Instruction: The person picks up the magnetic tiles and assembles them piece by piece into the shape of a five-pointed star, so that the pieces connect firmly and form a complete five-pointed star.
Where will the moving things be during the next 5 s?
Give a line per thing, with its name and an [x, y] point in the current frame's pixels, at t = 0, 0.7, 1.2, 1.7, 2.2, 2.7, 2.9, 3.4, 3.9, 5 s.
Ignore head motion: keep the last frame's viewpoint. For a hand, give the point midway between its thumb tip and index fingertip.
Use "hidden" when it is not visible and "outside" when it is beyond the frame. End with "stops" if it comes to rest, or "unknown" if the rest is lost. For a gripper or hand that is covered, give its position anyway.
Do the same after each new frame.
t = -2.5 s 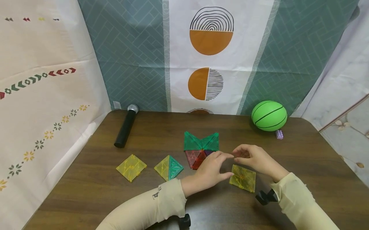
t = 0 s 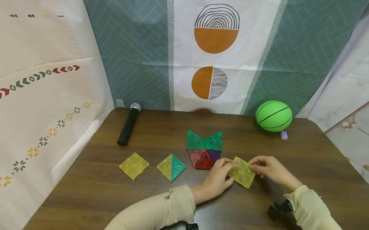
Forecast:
yellow magnetic tile piece: [242, 172] [241, 170] [236, 165] [232, 163] [227, 163] [226, 162] stops
left hand: [236, 173] [229, 163] [225, 164] [221, 164] [218, 164] stops
right hand: [248, 166] [248, 164] [243, 159] [238, 157] [232, 155] [227, 154] [225, 154] [221, 154] [220, 153] [224, 151]

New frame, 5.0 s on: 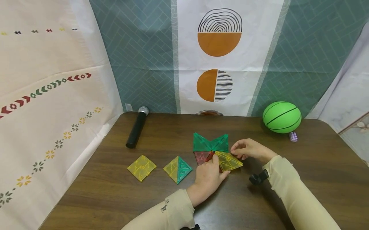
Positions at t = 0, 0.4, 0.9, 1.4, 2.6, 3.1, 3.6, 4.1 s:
yellow and green magnetic tile piece: [178, 170] [178, 170] [178, 170] [178, 170] [176, 168] [178, 165] [181, 159] [188, 156]
left hand: [222, 167] [221, 171] [204, 172] [183, 171] [176, 172] [177, 170] [180, 166] [186, 163]
right hand: [230, 153] [233, 147] [222, 151] [201, 162] [184, 169] [187, 164] [192, 157] [201, 154]

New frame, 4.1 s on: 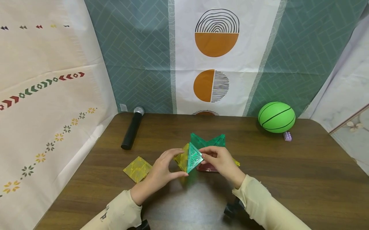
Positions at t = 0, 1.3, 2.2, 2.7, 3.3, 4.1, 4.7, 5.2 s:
yellow and green magnetic tile piece: [189, 158] [206, 169] [207, 171] stops
left hand: [184, 164] [204, 174] [206, 174] [208, 175] [208, 176] [189, 161] [166, 160] [149, 164]
right hand: [199, 155] [218, 167] [217, 170] [217, 171] [217, 169] [207, 156] [178, 159] [160, 163]

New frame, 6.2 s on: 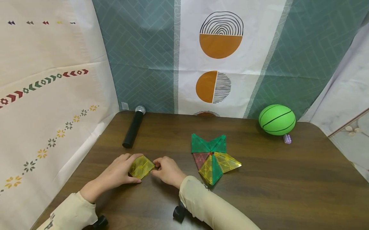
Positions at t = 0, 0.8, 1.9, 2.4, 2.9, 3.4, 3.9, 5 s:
yellow magnetic tile piece: [141, 167] [150, 165] [169, 158] [179, 156] [186, 153] [189, 157] [193, 159] [195, 161]
left hand: [139, 169] [146, 168] [159, 150] [168, 156] [177, 159] [184, 165] [187, 167] [187, 166]
right hand: [150, 168] [155, 164] [176, 151] [183, 144] [184, 141] [183, 146] [185, 151] [186, 154]

